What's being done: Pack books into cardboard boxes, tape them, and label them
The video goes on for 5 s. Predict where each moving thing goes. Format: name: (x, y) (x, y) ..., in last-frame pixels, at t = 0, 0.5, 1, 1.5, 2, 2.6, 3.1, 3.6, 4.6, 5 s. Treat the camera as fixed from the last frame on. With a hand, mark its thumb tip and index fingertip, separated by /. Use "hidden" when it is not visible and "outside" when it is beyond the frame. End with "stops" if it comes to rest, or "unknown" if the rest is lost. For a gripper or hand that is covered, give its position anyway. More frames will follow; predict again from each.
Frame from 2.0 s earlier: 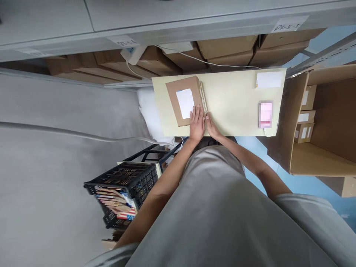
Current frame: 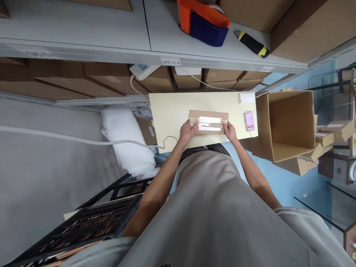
small taped cardboard box: (209, 122) (213, 125) (216, 127) (217, 121) (210, 118) stops
white adhesive label: (247, 97) (247, 97) (247, 97) (247, 97) (247, 97) (247, 97) (247, 96) (255, 92) (261, 96) (275, 97)
left hand: (198, 122)/(195, 121) (198, 130)/(195, 124) (196, 126)/(197, 125) (209, 120)/(202, 118) (231, 106)/(227, 99) (235, 103)/(236, 101) (237, 99)/(238, 101) (250, 101)/(251, 98) (247, 102)/(248, 96) (252, 102)/(251, 96)
right hand: (222, 121)/(220, 123) (229, 128)/(226, 124) (234, 126)/(229, 121) unknown

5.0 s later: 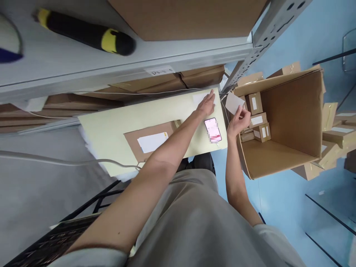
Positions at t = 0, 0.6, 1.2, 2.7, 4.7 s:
white adhesive label: (235, 104) (116, 153) outside outside outside
left hand: (218, 107)/(218, 96) (120, 165)/(132, 161) (19, 214)/(76, 193) outside/(21, 230) unknown
right hand: (241, 107)/(237, 108) (150, 158)/(150, 157) (49, 213)/(69, 182) (19, 229)/(46, 194) (51, 214)/(74, 207)

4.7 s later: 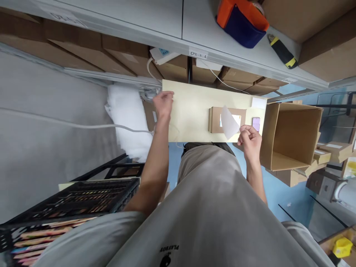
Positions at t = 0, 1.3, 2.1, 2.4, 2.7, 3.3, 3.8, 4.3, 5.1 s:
white adhesive label: (229, 122) (310, 123) (276, 126) (279, 129) (277, 128) (258, 128) (246, 121) (241, 120) (239, 120)
right hand: (240, 129)/(240, 131) (269, 122)/(264, 124) (251, 135)/(250, 135) (251, 128)/(248, 130) (251, 128)/(250, 131) (247, 130)/(247, 132) (239, 119)/(241, 121) (237, 119)/(238, 122) (236, 119)/(236, 121)

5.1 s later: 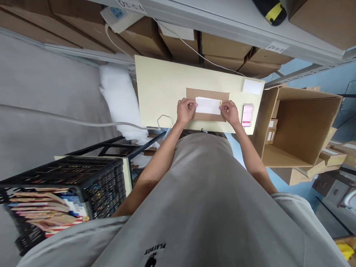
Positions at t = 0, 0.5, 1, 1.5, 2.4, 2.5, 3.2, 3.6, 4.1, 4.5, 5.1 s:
white adhesive label: (208, 106) (208, 106) (208, 105) (208, 105) (208, 105) (208, 105) (208, 105) (208, 105) (208, 105) (208, 105) (219, 100)
left hand: (196, 104)/(195, 106) (201, 107)/(196, 105) (209, 109)/(209, 101) (211, 115)/(211, 103) (193, 115)/(196, 116) (192, 115)/(195, 119) (205, 131)/(199, 125) (208, 128)/(207, 125) (209, 110)/(211, 104) (196, 111)/(190, 98) (200, 117)/(182, 106)
right hand: (220, 107)/(220, 109) (216, 106)/(220, 109) (212, 108)/(213, 101) (213, 111)/(214, 99) (213, 113)/(215, 101) (214, 111)/(215, 100) (213, 113)/(216, 101) (214, 113)/(215, 101) (211, 113)/(212, 101) (221, 113)/(225, 103) (225, 116)/(228, 110)

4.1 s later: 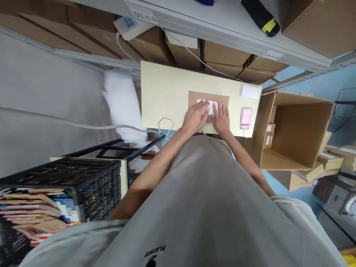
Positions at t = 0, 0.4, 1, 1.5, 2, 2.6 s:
small taped cardboard box: (209, 107) (209, 108) (217, 105) (229, 124) (218, 142) (248, 160)
white adhesive label: (210, 107) (210, 107) (220, 102) (236, 114) (227, 134) (261, 155)
left hand: (210, 111)/(212, 106) (198, 113)/(191, 101) (201, 119)/(183, 109) (206, 121)/(200, 118) (197, 136)/(189, 133) (221, 146)/(214, 139)
right hand: (212, 115)/(212, 104) (221, 116)/(225, 106) (225, 118)/(228, 113) (235, 125)/(237, 124) (224, 143)/(230, 138) (246, 162)/(250, 154)

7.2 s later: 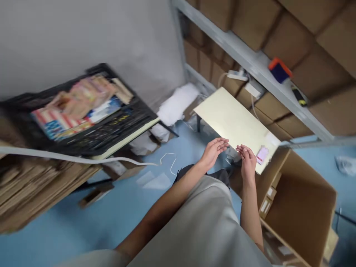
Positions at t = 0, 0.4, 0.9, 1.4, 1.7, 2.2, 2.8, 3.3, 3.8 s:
book with American flag cover: (53, 122) (53, 122) (53, 122) (44, 123) (45, 123) outside (72, 88) (216, 108) (234, 106)
left hand: (224, 142)/(224, 141) (114, 136)/(118, 135) (45, 125)/(55, 127) (58, 133)/(45, 136) (59, 132)/(45, 133) outside (6, 62)/outside (197, 96)/(199, 107) (229, 100)/(227, 106)
right hand: (244, 148)/(241, 147) (158, 121)/(163, 123) (74, 102)/(82, 109) (59, 122)/(55, 125) (65, 122)/(65, 121) (37, 114)/(38, 112) (89, 92)/(109, 100) (217, 108)/(216, 118) (236, 107)/(232, 116)

